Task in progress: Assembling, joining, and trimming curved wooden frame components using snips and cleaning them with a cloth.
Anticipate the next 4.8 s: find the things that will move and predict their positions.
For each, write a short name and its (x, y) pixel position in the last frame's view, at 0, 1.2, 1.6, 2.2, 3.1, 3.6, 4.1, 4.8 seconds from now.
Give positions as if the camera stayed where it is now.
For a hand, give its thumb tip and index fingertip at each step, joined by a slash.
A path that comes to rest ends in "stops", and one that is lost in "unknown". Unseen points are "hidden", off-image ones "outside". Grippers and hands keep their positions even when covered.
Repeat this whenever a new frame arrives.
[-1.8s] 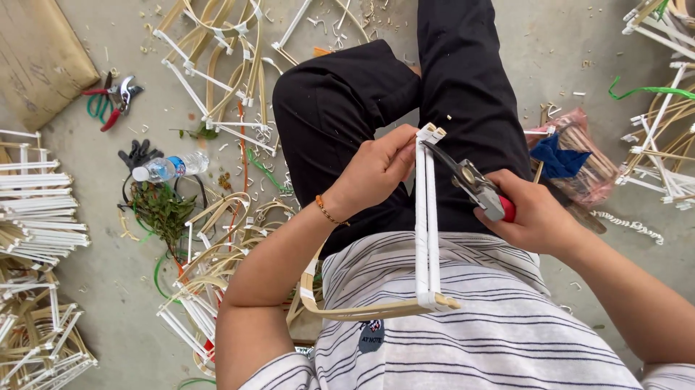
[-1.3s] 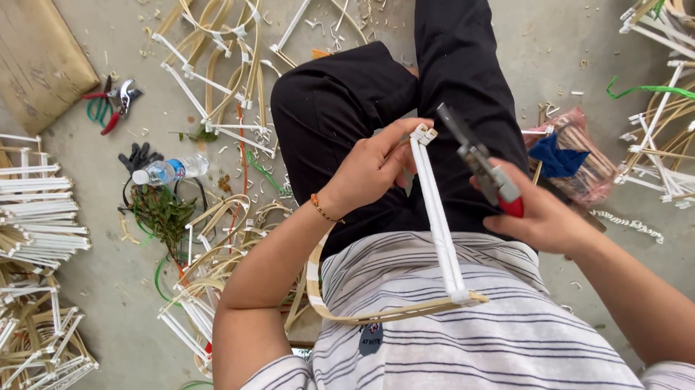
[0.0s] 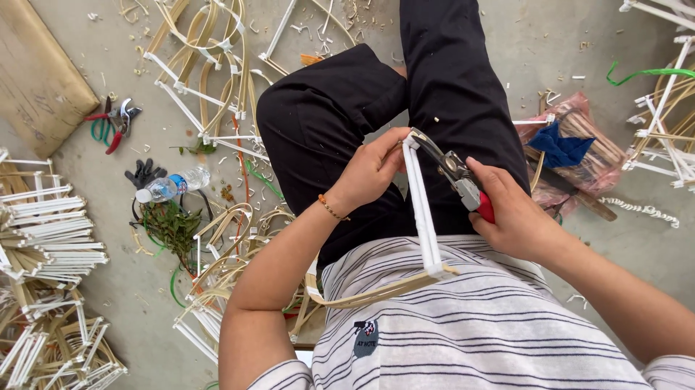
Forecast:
red-handled pruning snips: (460, 180) (583, 142) (584, 151) stops
curved wooden frame with white crossbar: (391, 244) (172, 59) (242, 132) stops
curved wooden frame with white crossbar: (540, 149) (540, 149) (540, 149) (550, 120) (437, 190) (412, 158) (449, 168) (454, 135)
left hand: (405, 149)/(418, 132) (141, 110)/(141, 107) unknown
right hand: (474, 217)/(471, 156) (557, 172)/(588, 150) (558, 178)/(600, 158) (534, 150)/(538, 156) (491, 189)/(500, 189) (457, 223)/(462, 211) (503, 162)/(495, 142) (478, 172)/(473, 146)

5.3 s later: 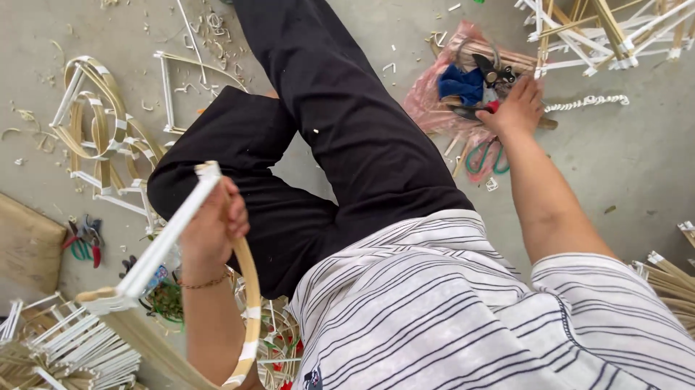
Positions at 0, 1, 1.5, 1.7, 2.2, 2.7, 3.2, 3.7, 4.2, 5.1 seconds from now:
red-handled pruning snips: (496, 87) (511, 71) (392, 161) (389, 185) (387, 175) (383, 185) (386, 131) (338, 105) (424, 69) (456, 102)
curved wooden frame with white crossbar: (190, 292) (306, 248) (345, 277) (351, 273) (356, 271) (363, 271) (340, 264) (324, 226) (278, 153) (94, 194)
left hand: (208, 181)/(229, 190) (300, 174)/(311, 172) (304, 189)/(318, 197) (306, 192)/(319, 197) (299, 195)/(312, 171) (318, 193)/(329, 181) (303, 183)/(310, 171) (219, 271)/(226, 238) (163, 173)/(168, 165) (190, 189)/(161, 182)
right hand: (480, 113)/(524, 76) (501, 104)/(493, 100) (413, 216)/(407, 198) (411, 219)/(406, 204) (413, 219)/(377, 167) (413, 215)/(373, 166) (397, 172)/(392, 148) (333, 174)/(317, 141) (432, 116)/(437, 85) (544, 6)/outside

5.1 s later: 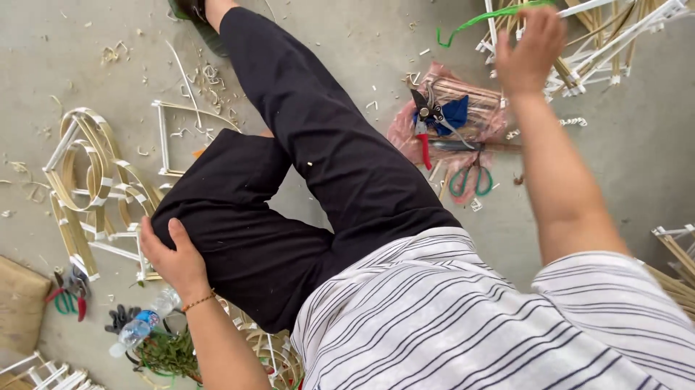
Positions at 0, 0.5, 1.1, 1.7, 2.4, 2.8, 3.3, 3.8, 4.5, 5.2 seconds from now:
curved wooden frame with white crossbar: hidden (521, 5) (290, 176) (273, 219) (328, 178) (372, 191) (366, 227) (352, 202) (215, 318) (258, 307)
left hand: (174, 220)/(144, 215) (194, 208)/(149, 204) (216, 200)/(214, 180) (228, 203)/(224, 182) (287, 305)/(263, 279) (306, 323)/(281, 301) (321, 333)/(274, 277) (333, 314)/(309, 274) (237, 220)/(237, 198) (181, 215)/(197, 220)
right hand: (501, 43)/(518, 21) (512, 60)/(523, 54) (462, 134)/(419, 97) (330, 277)/(303, 246) (371, 142)/(354, 125) (363, 149)/(342, 120) (354, 172)/(337, 153) (349, 175)/(336, 155) (280, 250)/(280, 247) (290, 104)/(285, 87)

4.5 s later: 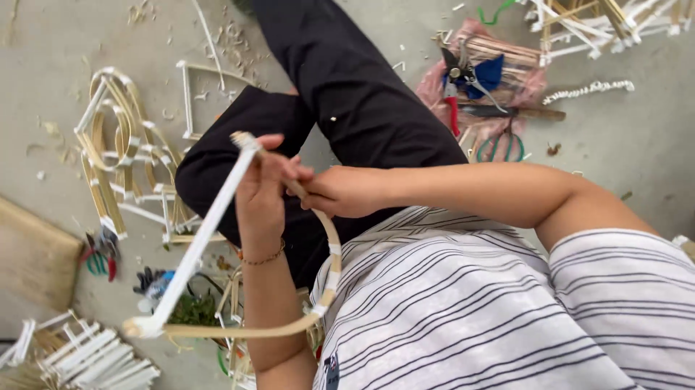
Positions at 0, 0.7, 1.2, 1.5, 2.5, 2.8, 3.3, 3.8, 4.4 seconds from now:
red-handled pruning snips: (457, 80) (457, 80) (457, 80) (481, 77) (292, 266) (312, 238) (326, 150) (292, 149) (377, 182)
curved wooden frame with white crossbar: (239, 255) (279, 256) (210, 247) (236, 237) (358, 288) (364, 268) (323, 217) (339, 258) (351, 277)
left hand: (271, 159)/(274, 139) (216, 152)/(231, 160) (265, 162)/(282, 154) (294, 150)/(306, 155) (325, 194)/(337, 187) (331, 187)/(341, 181) (257, 168)/(252, 149) (309, 207)/(308, 175) (326, 184)/(328, 191)
right hand: (308, 199)/(308, 199) (337, 49)/(334, 32) (455, 127)/(499, 87) (470, 128)/(502, 87) (425, 224)/(384, 170) (414, 213)/(382, 169) (389, 165)/(374, 136) (347, 179)/(328, 146) (420, 192)/(413, 156)

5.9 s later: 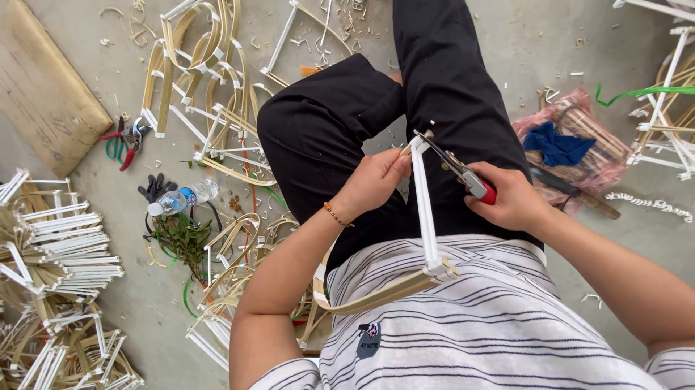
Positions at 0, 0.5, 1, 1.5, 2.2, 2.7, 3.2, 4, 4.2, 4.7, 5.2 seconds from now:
red-handled pruning snips: (463, 175) (561, 117) (528, 141) stops
curved wooden frame with white crossbar: (391, 244) (422, 110) (417, 128) (446, 141) (200, 63) hidden hidden hidden hidden (192, 14) (192, 14)
curved wooden frame with white crossbar: hidden hidden hidden hidden hidden hidden (462, 106) (432, 92) (428, 95) (517, 83) (469, 114)
left hand: (412, 161)/(413, 173) (327, 53)/(345, 38) (318, 82)/(326, 64) (330, 137)/(350, 106) (101, 131)/(127, 116) (226, 103)/(231, 100) (351, 87)/(368, 75) (353, 102)/(367, 89) (363, 104)/(374, 92) (420, 189)/(416, 155) (390, 195)/(389, 167)
right hand: (469, 200)/(466, 171) (542, 148)/(560, 120) (526, 168)/(480, 156) (559, 127)/(512, 145) (597, 91)/(608, 65) unknown

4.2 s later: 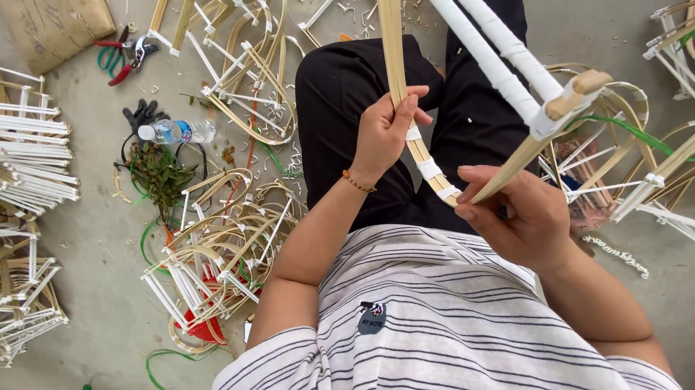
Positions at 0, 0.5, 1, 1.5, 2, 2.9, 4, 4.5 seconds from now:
curved wooden frame with white crossbar: (478, 108) (568, 121) (510, 138) (459, 160) (450, 161) (348, 19) stops
curved wooden frame with white crossbar: hidden hidden hidden hidden hidden (599, 143) (512, 119) (495, 133)
left hand: (414, 99)/(425, 91) (464, 194)/(471, 159) (424, 194)/(433, 166) (390, 96)/(391, 69) (395, 103)/(400, 87) (316, 71)/(319, 67) (433, 110)/(439, 105) (439, 112)/(451, 106)
right hand: (462, 204)/(469, 169) (570, 120)/(570, 86) (615, 125)/(605, 93) (526, 188)/(538, 166) (521, 200)/(539, 166) (558, 151)/(559, 157) (579, 204)/(584, 147) (514, 233)/(519, 190)

